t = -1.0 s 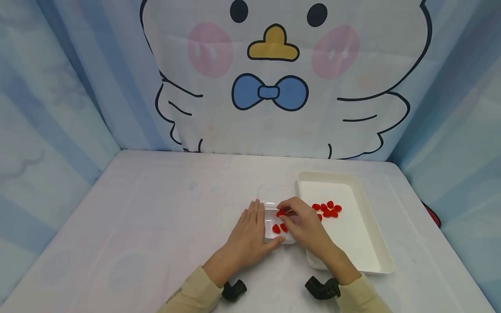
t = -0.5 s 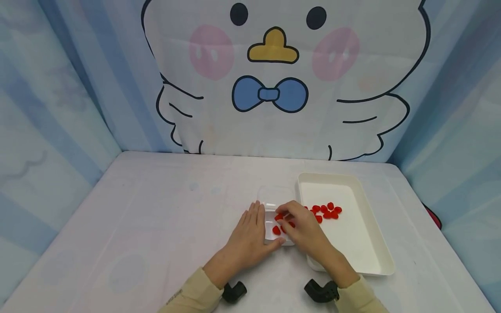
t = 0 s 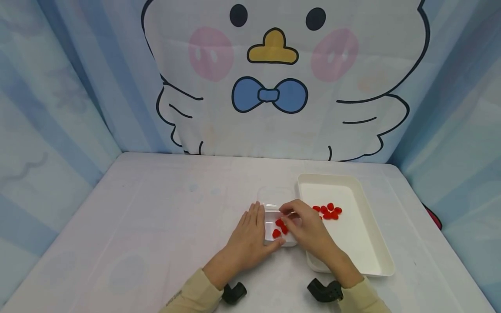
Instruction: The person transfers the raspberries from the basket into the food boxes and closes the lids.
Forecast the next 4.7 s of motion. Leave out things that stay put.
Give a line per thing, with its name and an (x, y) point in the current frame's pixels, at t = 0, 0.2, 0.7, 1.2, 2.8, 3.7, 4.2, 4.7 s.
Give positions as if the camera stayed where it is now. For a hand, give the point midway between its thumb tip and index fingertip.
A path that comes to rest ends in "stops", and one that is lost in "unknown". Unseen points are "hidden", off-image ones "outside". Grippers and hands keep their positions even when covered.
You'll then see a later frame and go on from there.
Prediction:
red raspberry: (338, 210) (338, 210) hidden hidden (337, 210) (339, 211) (337, 206) (328, 203)
right hand: (281, 215) (288, 210) (317, 198) (334, 195) (338, 207) (339, 210) (339, 205) (330, 201)

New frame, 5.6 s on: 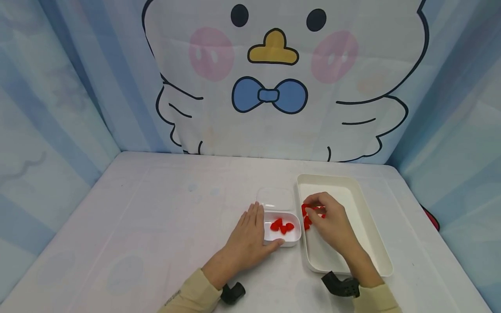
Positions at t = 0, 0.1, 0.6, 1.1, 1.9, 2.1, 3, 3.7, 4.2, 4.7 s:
red raspberry: (305, 206) (302, 208) (291, 212) (282, 220) (280, 239) stops
right hand: (307, 206) (304, 207) (293, 211) (282, 219) (278, 225) (279, 224) (307, 205) (328, 200) (336, 202) (335, 207)

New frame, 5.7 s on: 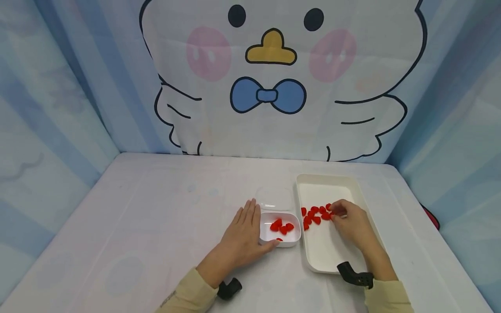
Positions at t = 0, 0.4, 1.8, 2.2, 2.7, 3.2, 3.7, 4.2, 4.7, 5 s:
red raspberry: (331, 215) (331, 214) (330, 206) (326, 206) (321, 206) (314, 207) (308, 207) (298, 213) (287, 219) (281, 223)
right hand: (331, 210) (331, 211) (331, 204) (328, 203) (321, 202) (315, 204) (309, 206) (298, 212) (288, 218) (283, 221)

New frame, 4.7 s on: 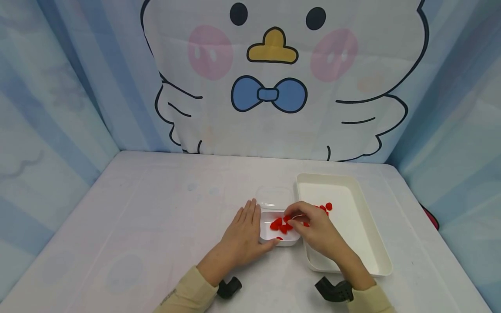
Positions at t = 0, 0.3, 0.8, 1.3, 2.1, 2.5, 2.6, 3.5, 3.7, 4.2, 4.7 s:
red raspberry: (287, 218) (282, 222) (278, 227) (276, 233) stops
right hand: (288, 217) (283, 220) (279, 226) (281, 224) (308, 205) (321, 200) (325, 200) (327, 204) (327, 205) (330, 209) (330, 210)

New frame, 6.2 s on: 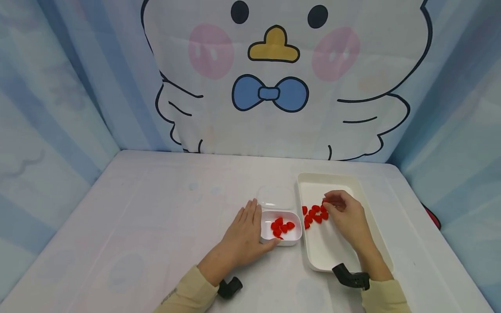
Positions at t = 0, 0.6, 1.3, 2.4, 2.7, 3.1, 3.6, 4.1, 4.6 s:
red raspberry: (324, 202) (317, 201) (304, 207) (286, 227) (292, 237) stops
right hand: (326, 199) (318, 199) (303, 205) (286, 227) (287, 225) (294, 216) (317, 201) (325, 200) (326, 205)

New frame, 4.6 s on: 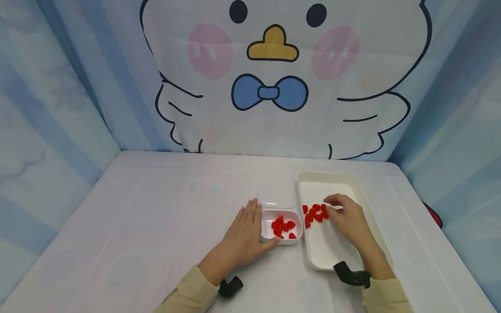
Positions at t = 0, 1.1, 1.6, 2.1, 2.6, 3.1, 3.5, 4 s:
red raspberry: (323, 208) (326, 209) (332, 208) (334, 210) hidden hidden hidden (300, 214)
right hand: (326, 204) (324, 207) (326, 208) (325, 207) (327, 202) (321, 201) (312, 203) (299, 208)

